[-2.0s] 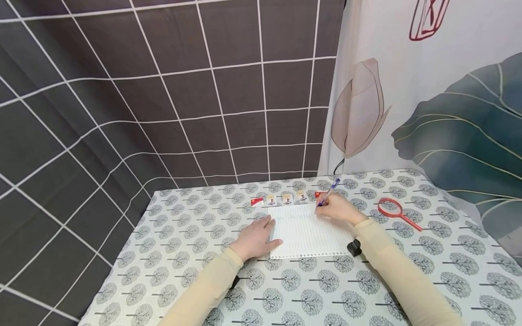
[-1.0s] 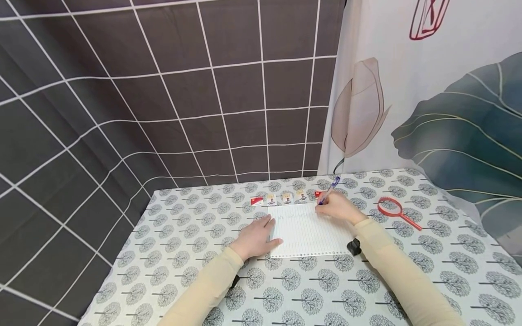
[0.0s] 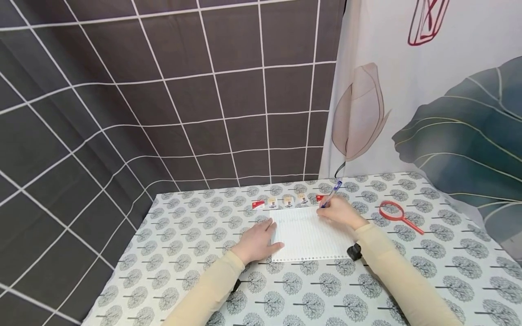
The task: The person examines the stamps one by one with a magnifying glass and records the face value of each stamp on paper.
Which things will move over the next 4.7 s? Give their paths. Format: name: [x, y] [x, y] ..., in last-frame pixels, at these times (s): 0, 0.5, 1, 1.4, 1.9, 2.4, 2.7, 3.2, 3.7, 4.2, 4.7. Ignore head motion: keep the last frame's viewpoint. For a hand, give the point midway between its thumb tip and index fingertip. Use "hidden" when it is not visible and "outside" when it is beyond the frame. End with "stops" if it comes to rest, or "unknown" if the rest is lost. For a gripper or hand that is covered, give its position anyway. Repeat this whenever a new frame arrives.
blue ballpoint pen: [331, 195] [332, 197] [332, 197] [332, 196] [336, 195] [345, 197] [351, 197] [364, 202] [369, 210] [368, 224] [369, 235]
right hand: [323, 212] [322, 214] [324, 214] [325, 212] [327, 209] [334, 203] [342, 202] [353, 203] [359, 208] [365, 212] [365, 217]

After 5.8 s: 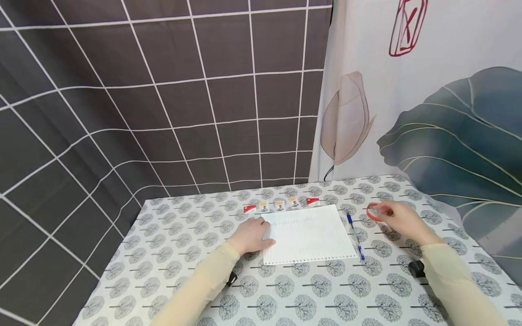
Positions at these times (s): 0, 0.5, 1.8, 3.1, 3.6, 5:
red magnifying glass: [378, 215] [385, 216] [384, 218] [329, 199] [319, 206] [336, 195]
left hand: [275, 236] [293, 218] [312, 207] stops
right hand: [381, 215] [397, 225] [396, 231] [343, 210] [332, 214] [348, 204]

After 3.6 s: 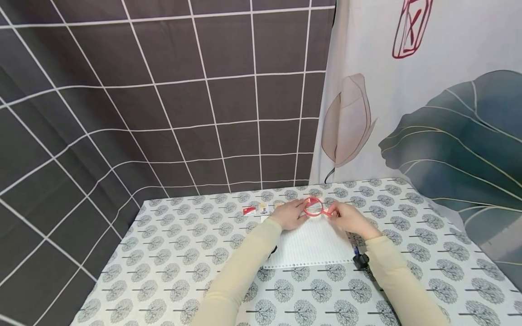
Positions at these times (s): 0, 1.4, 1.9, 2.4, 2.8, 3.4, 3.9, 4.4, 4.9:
blue ballpoint pen: [355, 244] [355, 244] [355, 244] [355, 244] [355, 244] [355, 244] [355, 244] [352, 241] [342, 239]
red magnifying glass: [321, 210] [338, 199] [357, 202] [361, 212] [361, 214] [357, 210] stops
right hand: [333, 217] [349, 207] [369, 213] [374, 222] [375, 224] [356, 217] [351, 223] stops

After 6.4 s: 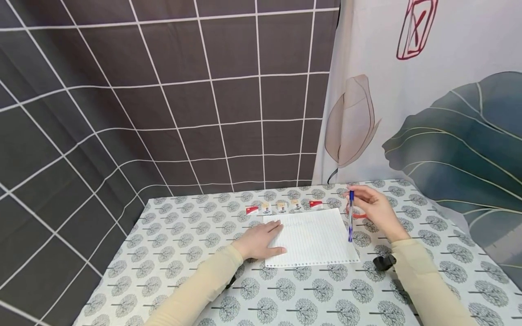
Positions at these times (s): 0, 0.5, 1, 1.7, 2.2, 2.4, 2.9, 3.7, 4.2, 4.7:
blue ballpoint pen: [351, 215] [359, 193] [367, 204] [349, 206] [338, 207] stops
right hand: [353, 194] [352, 192] [343, 201] [333, 214] [327, 216] stops

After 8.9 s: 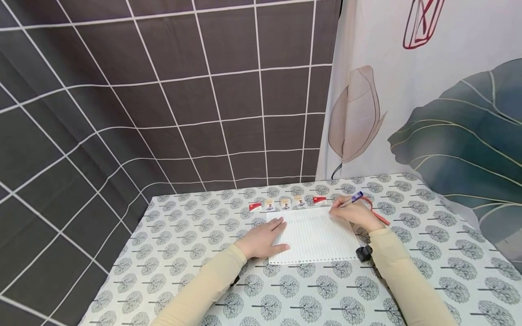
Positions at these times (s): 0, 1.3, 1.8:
blue ballpoint pen: [347, 202] [355, 226] [361, 231]
right hand: [336, 213] [354, 212] [356, 218]

